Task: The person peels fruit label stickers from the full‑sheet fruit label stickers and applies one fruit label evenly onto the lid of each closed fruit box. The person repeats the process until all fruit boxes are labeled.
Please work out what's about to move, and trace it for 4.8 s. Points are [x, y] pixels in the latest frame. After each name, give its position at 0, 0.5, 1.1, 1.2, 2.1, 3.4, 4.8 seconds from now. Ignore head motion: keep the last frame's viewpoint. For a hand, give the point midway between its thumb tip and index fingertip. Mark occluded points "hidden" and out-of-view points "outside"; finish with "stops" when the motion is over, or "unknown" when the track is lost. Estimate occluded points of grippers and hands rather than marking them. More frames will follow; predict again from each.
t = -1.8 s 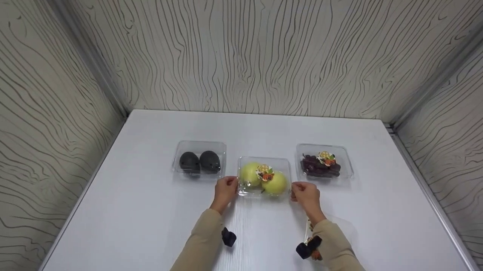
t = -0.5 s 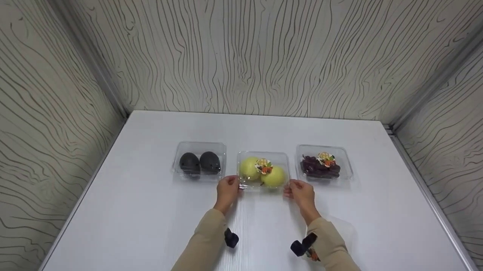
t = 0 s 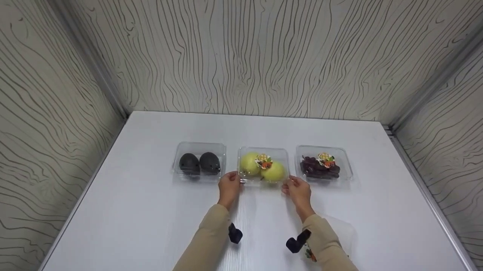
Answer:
left hand: [244, 181] [245, 178] [245, 179] [245, 180] [231, 189] [216, 184] [191, 191]
right hand: [294, 185] [293, 182] [292, 183] [291, 184] [267, 197] [228, 184] [230, 187]

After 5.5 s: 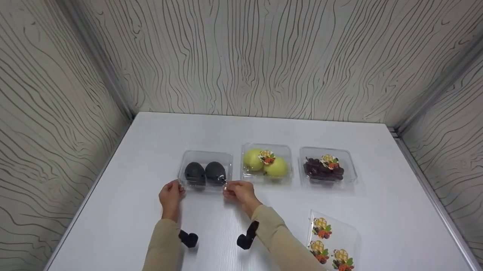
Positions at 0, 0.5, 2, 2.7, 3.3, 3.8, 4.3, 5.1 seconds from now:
clear box of dark avocados: [205, 172] [208, 177] [207, 185] [207, 187] [208, 190] [211, 196] [219, 200] [231, 203]
left hand: [183, 187] [186, 193] [186, 190] [187, 187] [188, 189] [191, 195] [199, 200] [210, 204]
right hand: [233, 192] [235, 198] [237, 199] [239, 196] [239, 200] [243, 203] [251, 206] [264, 209]

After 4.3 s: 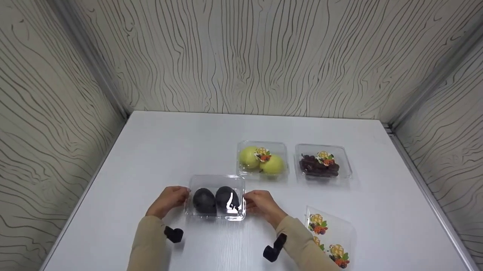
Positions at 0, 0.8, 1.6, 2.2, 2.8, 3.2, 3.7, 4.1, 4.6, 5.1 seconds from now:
clear box of dark avocados: [216, 198] [228, 201] [242, 201] [252, 201] [260, 201] stops
left hand: [195, 198] [207, 202] [220, 202] [229, 202] [237, 202] [238, 202] [231, 199] [233, 197] [244, 200] [245, 198]
right hand: [248, 204] [261, 206] [274, 208] [284, 209] [291, 208] [293, 208] [302, 208] [319, 209] [347, 216] [356, 227]

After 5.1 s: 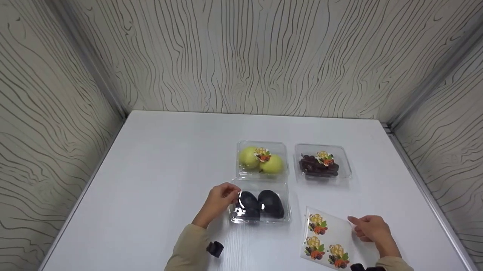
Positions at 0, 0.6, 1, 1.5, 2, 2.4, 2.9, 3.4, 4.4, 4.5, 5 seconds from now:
fruit sticker backing sheet: [328, 239] [328, 238] [326, 235] [326, 229] [328, 220] [328, 213] [323, 212] [317, 213] [312, 212] [312, 212] [317, 209]
colorful fruit label sticker: [317, 224] [317, 224] [314, 220] [314, 215] [315, 208] [315, 203] [310, 203] [304, 207] [301, 205] [301, 205] [305, 201]
left hand: [245, 199] [243, 197] [246, 197] [252, 200] [265, 204] [279, 211] [290, 213] [300, 214] [302, 210] [302, 209] [300, 206]
right hand: [356, 227] [348, 232] [348, 225] [348, 219] [349, 213] [349, 209] [346, 207] [339, 209] [320, 210] [320, 210] [324, 207]

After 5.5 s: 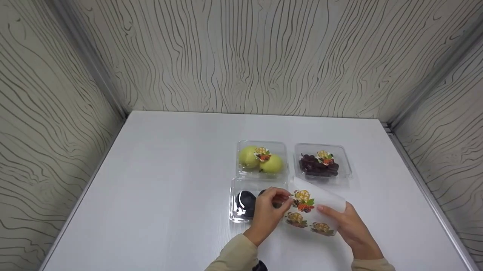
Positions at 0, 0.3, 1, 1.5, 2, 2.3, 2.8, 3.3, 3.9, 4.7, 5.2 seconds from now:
colorful fruit label sticker: [303, 201] [302, 202] [303, 204] [302, 204] [302, 203] [303, 203] [303, 202] [304, 203] [306, 204] stops
left hand: [298, 204] [298, 204] [298, 206] [297, 207] [297, 208] [298, 208] [299, 208] [299, 210] [302, 211] [307, 214] [305, 213]

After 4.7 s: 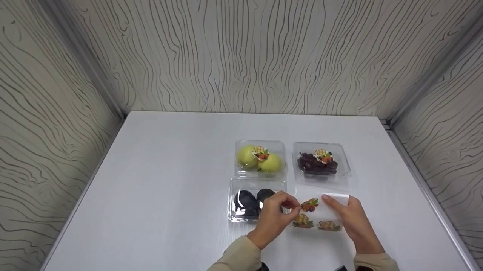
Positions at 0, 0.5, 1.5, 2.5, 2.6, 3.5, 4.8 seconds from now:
fruit sticker backing sheet: [321, 209] [322, 210] [324, 224] [327, 219] stops
colorful fruit label sticker: [309, 205] [307, 204] [293, 202] [280, 198] [278, 197] [271, 194] [260, 194]
left hand: [305, 213] [304, 212] [290, 212] [279, 207] [276, 206] [270, 202] [257, 200]
right hand: [328, 202] [330, 202] [329, 212] [340, 210] [341, 208] [314, 205] [291, 207]

